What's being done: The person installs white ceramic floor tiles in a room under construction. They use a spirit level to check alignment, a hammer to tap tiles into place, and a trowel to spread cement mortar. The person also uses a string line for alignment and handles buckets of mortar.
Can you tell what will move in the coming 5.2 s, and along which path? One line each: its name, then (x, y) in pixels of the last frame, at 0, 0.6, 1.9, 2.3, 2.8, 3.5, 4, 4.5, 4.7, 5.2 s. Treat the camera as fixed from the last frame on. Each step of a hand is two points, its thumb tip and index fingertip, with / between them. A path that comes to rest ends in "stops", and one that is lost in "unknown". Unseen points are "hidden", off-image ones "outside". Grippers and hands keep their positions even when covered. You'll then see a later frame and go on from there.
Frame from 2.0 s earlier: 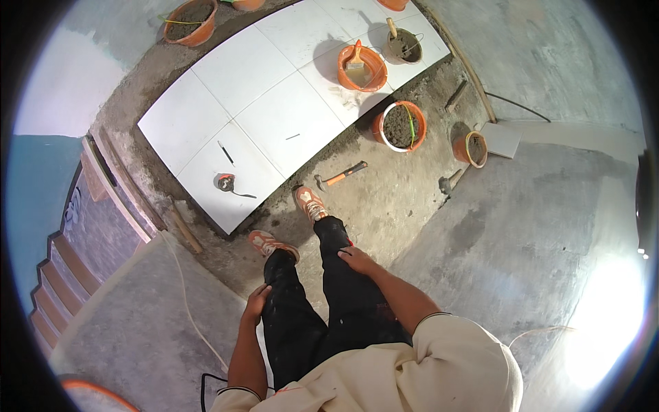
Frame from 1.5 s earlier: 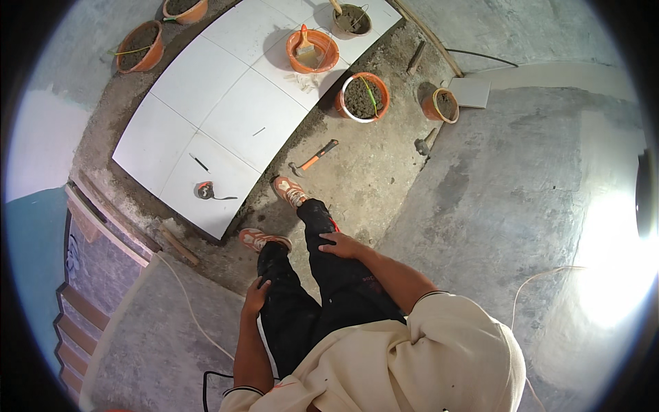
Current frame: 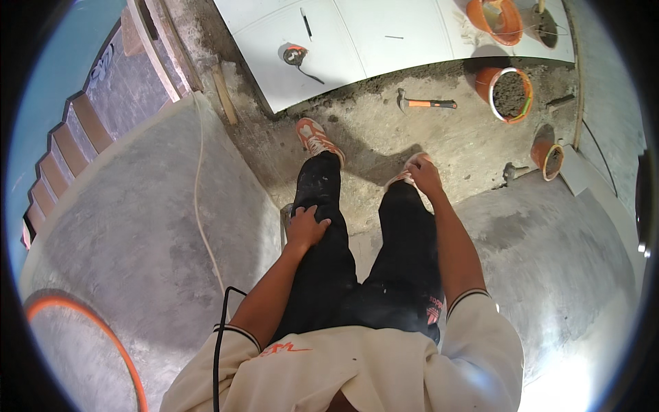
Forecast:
left hand: (327, 222)/(313, 205) (387, 200)/(382, 190) (322, 210)/(310, 191) (333, 219)/(313, 192) (333, 219)/(316, 192) (344, 220)/(321, 200) (453, 199)/(442, 187) (489, 176)/(469, 162) (506, 164)/(483, 146) (583, 176)/(579, 158)
right hand: (408, 165)/(411, 165) (392, 110)/(395, 107) (415, 225)/(417, 218) (406, 227)/(414, 214) (403, 227)/(413, 213) (408, 226)/(410, 214) (428, 232)/(428, 226) (505, 207)/(501, 205) (514, 203)/(511, 200) (541, 201)/(534, 199)

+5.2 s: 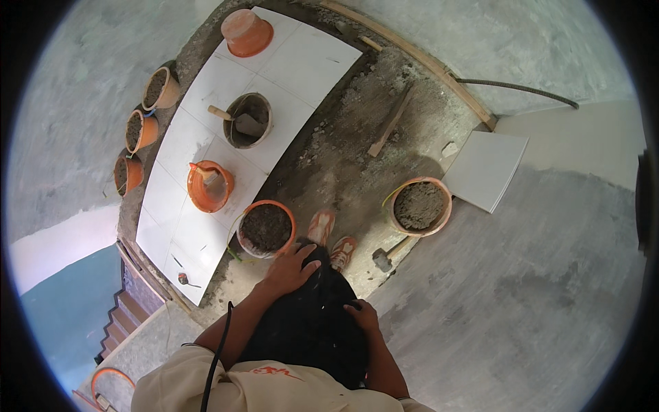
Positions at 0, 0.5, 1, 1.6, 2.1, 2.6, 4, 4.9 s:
flat-tipped trowel with wooden handle: (359, 36) (359, 36) (359, 36) (359, 36) (373, 30) (343, 17) (325, 25) (351, 35)
left hand: (318, 267)/(311, 244) (334, 175)/(327, 155) (353, 123)/(344, 115) (431, 104)/(420, 101) (454, 79)/(445, 82) (447, 72)/(443, 74) (447, 57)/(443, 60) (459, 71)/(455, 73)
right hand: (345, 306)/(354, 301) (392, 157)/(393, 160) (381, 98)/(381, 104) (379, 53)/(381, 48) (389, 42)/(393, 48) (356, 26)/(362, 30) (337, 25)/(341, 24) (365, 38)/(368, 38)

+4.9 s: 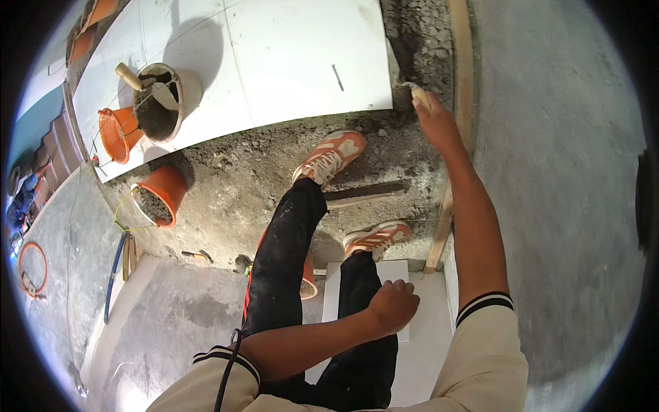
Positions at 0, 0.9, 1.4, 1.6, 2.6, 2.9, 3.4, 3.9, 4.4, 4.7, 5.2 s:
flat-tipped trowel with wooden handle: (402, 80) (405, 134) outside outside (418, 175) (427, 126) (415, 107) (407, 104) (423, 124) (421, 128) (418, 129)
left hand: (406, 316)/(405, 307) (396, 312)/(396, 306) (406, 306)/(408, 299) (409, 308)/(411, 299) (383, 314)/(382, 309) (382, 315)/(380, 311) (388, 323)/(385, 318) (386, 319)/(383, 315) (395, 322)/(394, 316) (406, 321)/(405, 317) (407, 321)/(408, 316)
right hand: (417, 104)/(428, 96) (417, 158)/(426, 147) outside outside (420, 201)/(430, 192) (418, 148)/(432, 145) (405, 126)/(418, 123) (406, 124)/(416, 123) (424, 147)/(434, 145) (430, 150)/(442, 146) (430, 153)/(444, 144)

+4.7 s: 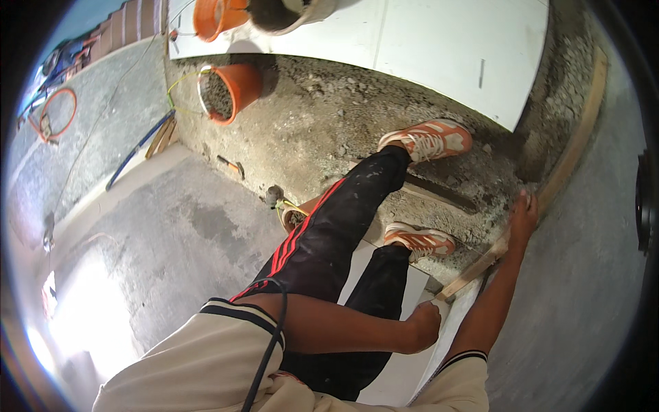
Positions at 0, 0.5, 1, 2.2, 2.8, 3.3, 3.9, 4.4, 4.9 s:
flat-tipped trowel with wooden handle: (530, 167) (531, 166) (502, 152) (554, 107) (528, 107) (540, 133) (467, 62) (563, 70) (543, 73)
left hand: (416, 336)/(417, 331) (418, 337)/(419, 332) (416, 339)/(417, 336) (408, 335)/(407, 330) (405, 336)/(403, 328) (406, 341)/(405, 335) (410, 334)/(415, 329) (409, 337)/(409, 329) (408, 339)/(406, 331)
right hand: (523, 191)/(530, 193) (524, 193)/(534, 193) (500, 185)/(511, 181) (545, 126)/(550, 132) (533, 122)/(534, 126) (535, 155)/(541, 158) (467, 116)/(477, 105) (556, 84)/(561, 92) (548, 94)/(545, 99)

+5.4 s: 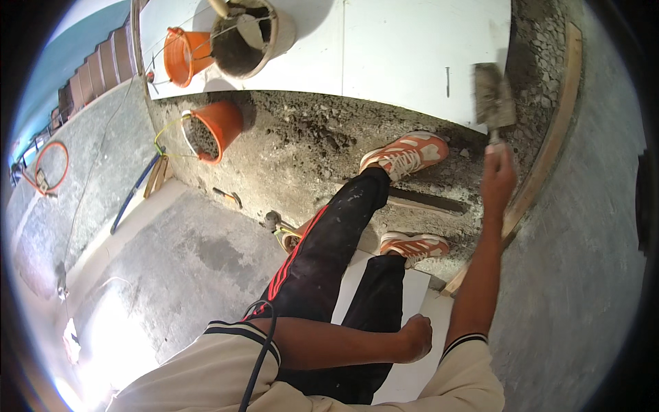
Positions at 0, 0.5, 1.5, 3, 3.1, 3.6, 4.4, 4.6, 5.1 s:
flat-tipped trowel with wooden handle: (493, 106) (514, 68) (531, 26) (534, 12) (530, 5) (518, 88) (518, 118) (506, 125) (514, 138)
left hand: (414, 347)/(411, 345) (414, 341)/(412, 338) (425, 345)/(423, 339) (415, 344)/(417, 337) (415, 344)/(416, 336) (425, 342)/(428, 334) (409, 337)/(409, 331) (405, 337)/(405, 330) (396, 332)/(395, 327)
right hand: (488, 148)/(496, 140) (498, 106)/(504, 102) (533, 45)/(541, 50) (527, 33)/(535, 34) (526, 19)/(534, 21) (512, 111)/(522, 106) (506, 147)/(517, 142) (498, 150)/(506, 148) (500, 170)/(498, 164)

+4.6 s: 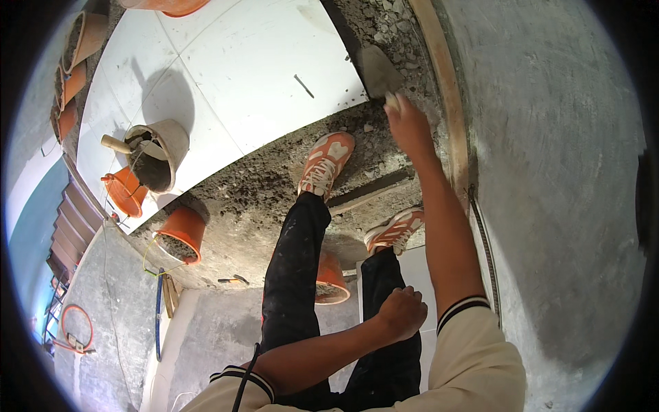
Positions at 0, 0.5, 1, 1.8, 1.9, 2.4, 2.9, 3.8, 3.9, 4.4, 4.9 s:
flat-tipped trowel with wooden handle: (381, 78) (400, 82) (371, 85) (383, 126) (392, 120) (380, 110) (370, 93) (363, 59) (354, 46) (367, 87) (351, 27)
left hand: (414, 319)/(412, 313) (406, 319)/(404, 314) (404, 324)/(399, 316) (402, 322)/(400, 319) (403, 321)/(402, 317) (406, 322)/(401, 318) (409, 321)/(405, 316) (412, 318)/(408, 314) (414, 318)/(410, 315) (416, 318)/(412, 311) (415, 314)/(412, 310)
right hand: (387, 105)/(398, 97) (405, 120)/(407, 115) (394, 93)/(388, 99) (401, 147)/(389, 151) (406, 144)/(395, 151) (402, 126)/(401, 135) (393, 101)/(397, 111) (384, 73)/(385, 87) (374, 60)/(380, 75) (391, 95)/(396, 99) (371, 40)/(377, 54)

